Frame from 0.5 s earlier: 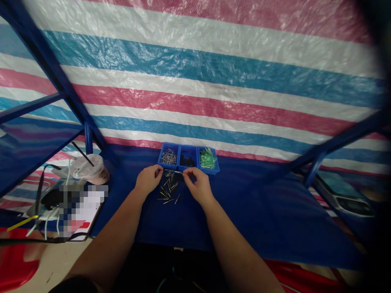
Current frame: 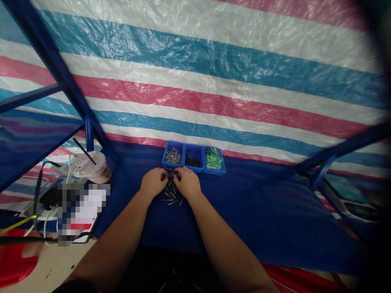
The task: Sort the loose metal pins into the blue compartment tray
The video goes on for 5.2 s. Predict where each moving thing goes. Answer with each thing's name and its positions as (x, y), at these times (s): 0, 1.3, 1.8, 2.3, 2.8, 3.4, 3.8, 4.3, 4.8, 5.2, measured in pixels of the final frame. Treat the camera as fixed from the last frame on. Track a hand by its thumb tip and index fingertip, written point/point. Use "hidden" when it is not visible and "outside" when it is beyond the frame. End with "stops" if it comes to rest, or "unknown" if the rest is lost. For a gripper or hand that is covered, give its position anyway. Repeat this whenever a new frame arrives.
thin metal pin: hidden (174, 170) (171, 154) hidden hidden hidden hidden hidden hidden hidden
thin metal pin: hidden hidden (182, 170) (181, 169) (182, 168) (175, 163) hidden hidden hidden hidden
thin metal pin: hidden hidden hidden hidden hidden hidden (179, 178) (179, 176) (171, 163) hidden
left hand: (166, 177)/(167, 177) (168, 168)/(170, 168) (170, 154)/(169, 154) (178, 169)/(180, 169) (180, 168)/(178, 167) (175, 163)/(173, 163) (176, 168)/(174, 172) (177, 178)/(179, 178) (172, 164)/(169, 161) (176, 174)/(177, 173)
right hand: (176, 176)/(174, 172) (180, 174)/(177, 173) (184, 172)/(180, 170) (183, 173)/(180, 171) (185, 170)/(182, 168) (183, 175)/(183, 171) (182, 181)/(181, 179) (183, 178)/(182, 177) (183, 181)/(184, 175) (185, 181)/(183, 179)

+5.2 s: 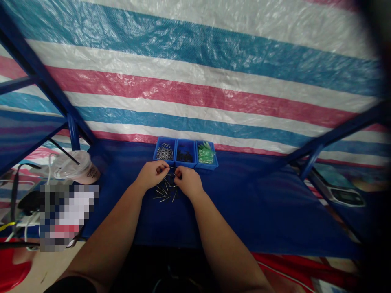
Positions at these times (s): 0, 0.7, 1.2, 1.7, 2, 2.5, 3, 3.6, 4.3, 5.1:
thin metal pin: hidden (173, 168) (171, 172) (171, 167) (165, 157) hidden hidden hidden hidden hidden
thin metal pin: hidden hidden hidden hidden hidden (168, 171) (163, 159) hidden hidden hidden
thin metal pin: hidden hidden hidden hidden hidden hidden hidden (168, 167) (161, 154) hidden
left hand: (168, 169)/(169, 169) (162, 158)/(156, 163) (169, 175)/(171, 171) (170, 168)/(172, 169) (164, 158)/(161, 156) (163, 169)/(167, 168) (162, 159)/(162, 159) (164, 165)/(165, 164) (161, 155)/(159, 152) (167, 165)/(169, 165)
right hand: (178, 177)/(176, 174) (176, 172)/(176, 167) (176, 174)/(175, 171) (175, 173)/(174, 169) (174, 174)/(171, 170) (173, 173)/(172, 173) (172, 170)/(172, 166) (173, 169)/(173, 169) (168, 172)/(168, 170) (173, 169)/(174, 169)

